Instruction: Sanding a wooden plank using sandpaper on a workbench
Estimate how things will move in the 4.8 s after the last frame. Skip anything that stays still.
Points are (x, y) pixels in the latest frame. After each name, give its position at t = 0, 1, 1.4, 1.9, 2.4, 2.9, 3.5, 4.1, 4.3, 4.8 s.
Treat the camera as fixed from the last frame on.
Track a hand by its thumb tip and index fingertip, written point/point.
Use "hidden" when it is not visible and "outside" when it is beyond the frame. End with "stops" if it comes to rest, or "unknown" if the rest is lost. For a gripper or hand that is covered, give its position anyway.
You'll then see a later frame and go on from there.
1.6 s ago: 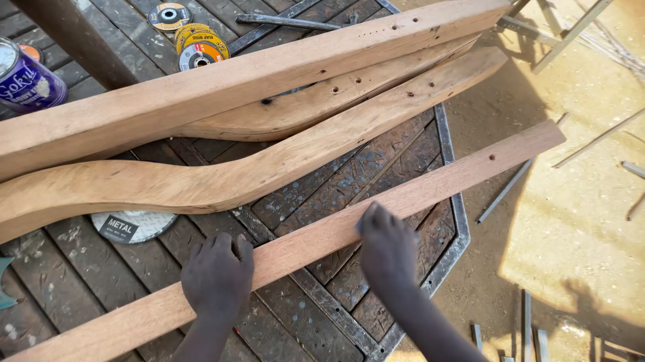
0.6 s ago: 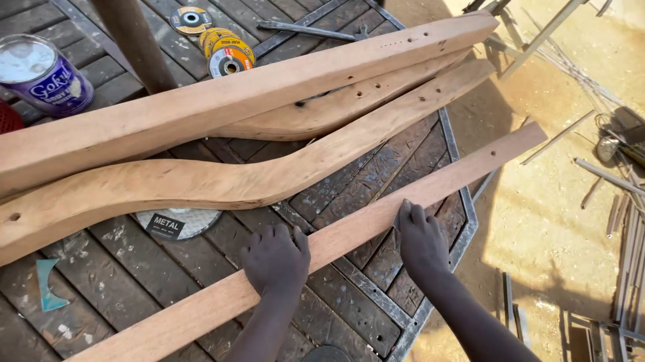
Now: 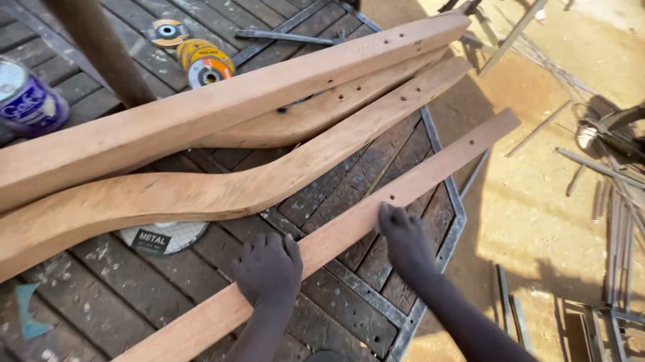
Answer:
long straight thin wooden plank with drilled holes: (252, 289) (221, 337) (262, 317) (322, 300) (371, 268) (369, 270) (349, 286) (361, 278) (376, 267) (376, 268)
dark folded piece of sandpaper: (388, 216) (355, 285) (550, 202) (531, 223) (547, 215) (559, 191) (557, 188) (555, 191) (526, 205) (553, 209)
left hand: (286, 235)/(277, 247) (284, 327)/(269, 277) (338, 254)/(317, 264) (424, 216)/(409, 235) (424, 220)/(410, 231) (423, 220)/(409, 230) (426, 222)/(411, 232) (422, 221)/(409, 233) stops
right hand: (394, 234)/(383, 205) (346, 308)/(327, 290) (532, 204)/(531, 187) (508, 226)/(502, 207) (529, 223)/(520, 205) (544, 199)/(537, 178) (540, 189)/(527, 175) (540, 198)/(530, 177) (516, 224)/(507, 204) (533, 217)/(538, 198)

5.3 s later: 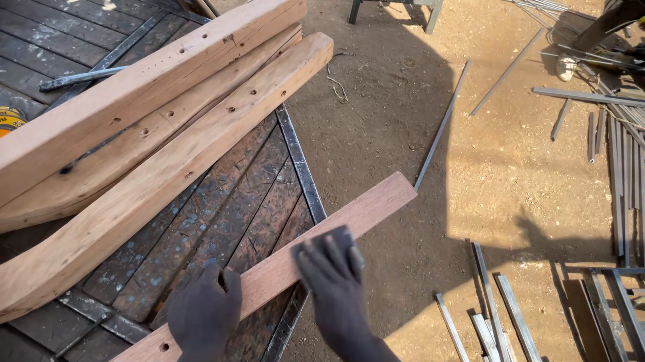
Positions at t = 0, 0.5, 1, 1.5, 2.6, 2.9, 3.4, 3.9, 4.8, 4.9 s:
long straight thin wooden plank with drilled holes: (139, 355) outside outside outside outside outside outside (143, 355) outside (123, 360)
dark folded piece of sandpaper: (329, 251) (296, 264) (313, 237) (365, 195) (133, 336) outside (179, 346) (217, 320) (257, 265) (275, 255)
left hand: (225, 270)/(222, 284) (219, 270)/(224, 280) (222, 265)/(221, 279) (223, 346)/(179, 323) outside outside outside outside outside/(125, 339) outside/(130, 330)
right hand: (310, 280)/(298, 253) (285, 303)/(261, 270) (289, 266)/(281, 241) (355, 218)/(339, 197) outside/(104, 350) outside (169, 358)/(149, 334) (207, 341)/(179, 316) (231, 291)/(224, 268) (252, 273)/(249, 256)

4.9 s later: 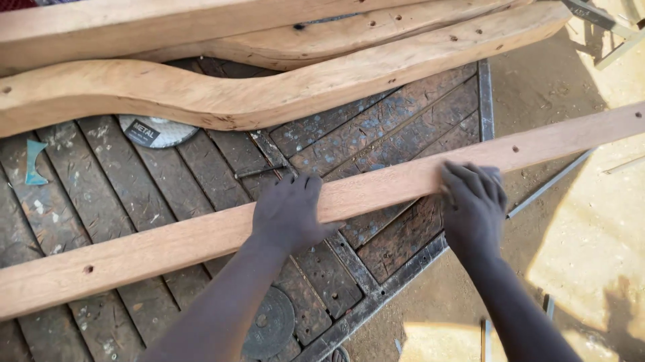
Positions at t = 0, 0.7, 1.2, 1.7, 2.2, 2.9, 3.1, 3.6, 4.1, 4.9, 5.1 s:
long straight thin wooden plank with drilled holes: (321, 202) (309, 206) (314, 204) (310, 207) (304, 208) (319, 205) (291, 216) (195, 221) (187, 226) (230, 227) (237, 223)
dark folded piece of sandpaper: (478, 181) (451, 200) (427, 211) (454, 205) (405, 213) (480, 163) (391, 192) (230, 219) (193, 230) (58, 301) (251, 243)
left hand: (340, 224)/(318, 184) (344, 229)/(313, 188) (342, 228)/(315, 183) (337, 225)/(314, 188) (341, 227)/(312, 188) (225, 262)/(208, 209) (49, 324)/(18, 273) (3, 334)/outside (5, 332)/outside (4, 335)/outside (7, 333)/outside
right hand: (439, 188)/(444, 171) (418, 216)/(410, 191) (390, 225)/(385, 200) (416, 214)/(411, 198) (367, 231)/(360, 212) (465, 170)/(473, 148) (386, 208)/(376, 177) (224, 228)/(215, 201) (183, 244)/(177, 209) (25, 336)/(12, 304) (236, 249)/(241, 226)

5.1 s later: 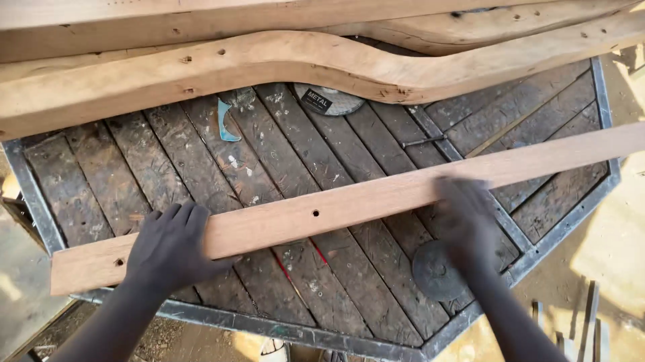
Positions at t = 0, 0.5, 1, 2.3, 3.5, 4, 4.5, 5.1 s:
long straight thin wooden plank with drilled holes: (494, 170) (481, 175) (416, 191) (284, 220) (321, 203) (356, 199) (361, 194) (370, 186)
dark folded piece of sandpaper: (464, 195) (427, 185) (258, 224) (73, 294) (218, 265) (182, 284) (236, 259) (187, 279)
left hand: (233, 265)/(202, 221) (231, 262)/(204, 210) (205, 273)/(185, 224) (85, 309)/(71, 256) (83, 308)/(63, 251) (92, 310)/(72, 256) (91, 302)/(74, 254) (96, 311)/(71, 264)
right hand: (444, 200)/(448, 181) (419, 199)/(404, 177) (252, 252)/(220, 232) (46, 320)/(41, 286) (212, 297)/(195, 251) (168, 301)/(156, 275) (216, 264)/(224, 232) (157, 294)/(168, 255)

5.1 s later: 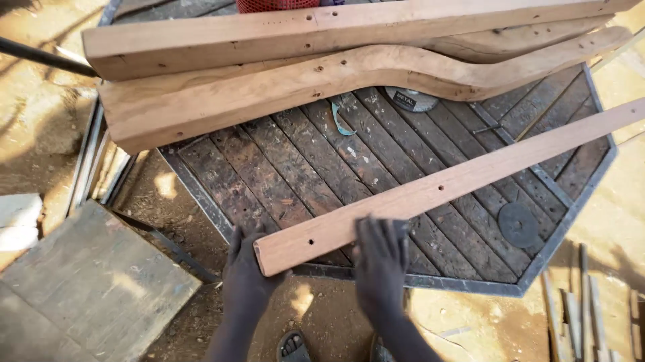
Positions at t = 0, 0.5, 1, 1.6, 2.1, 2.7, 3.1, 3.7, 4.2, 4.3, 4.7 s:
long straight thin wooden plank with drilled holes: (552, 144) (576, 152) (576, 168) (536, 162) (552, 147) (554, 156) (544, 148) (549, 154) (538, 165) (548, 161) (552, 154)
dark folded piece of sandpaper: (384, 233) (418, 292) (373, 349) (308, 338) (317, 325) (361, 295) (360, 292) (307, 341) (364, 287) (351, 296) (404, 256)
left hand: (286, 276)/(265, 238) (337, 278)/(317, 265) (359, 266)/(342, 261) (347, 261)/(340, 260) (345, 264)/(339, 261) (347, 261)/(342, 263) stops
right hand: (359, 249)/(360, 219) (439, 272)/(441, 267) (383, 324)/(386, 304) (339, 314)/(340, 327) (342, 301)/(349, 313) (385, 270)/(394, 283) (380, 265)/(394, 283) (333, 316)/(342, 332) (389, 265)/(397, 284) (378, 274)/(385, 295) (425, 238)/(435, 254)

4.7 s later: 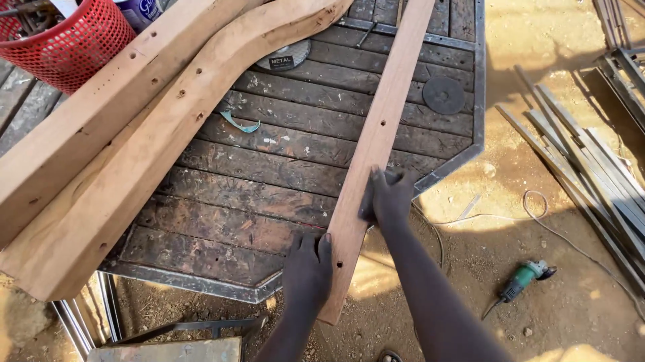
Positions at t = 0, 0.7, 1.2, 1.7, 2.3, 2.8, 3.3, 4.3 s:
long straight thin wooden plank with drilled holes: (413, 28) (419, 12) (424, 8) (420, 14) (423, 9) (417, 19) stops
dark folded piece of sandpaper: (372, 196) (369, 232) (381, 195) (391, 154) (419, 111) (408, 82) (404, 73) (403, 80)
left hand: (324, 237)/(321, 241) (338, 215)/(328, 222) (353, 152)/(345, 164) (352, 153)/(347, 168) (351, 158)/(345, 173) (352, 161)/(344, 176) (351, 162)/(345, 178) (349, 166)/(342, 179)
right hand: (376, 169)/(394, 175) (366, 205)/(385, 212) (381, 167)/(397, 172) (394, 131)/(405, 136) (426, 81)/(436, 94) (405, 54)/(423, 61) (404, 45)/(425, 53) (404, 50)/(433, 60)

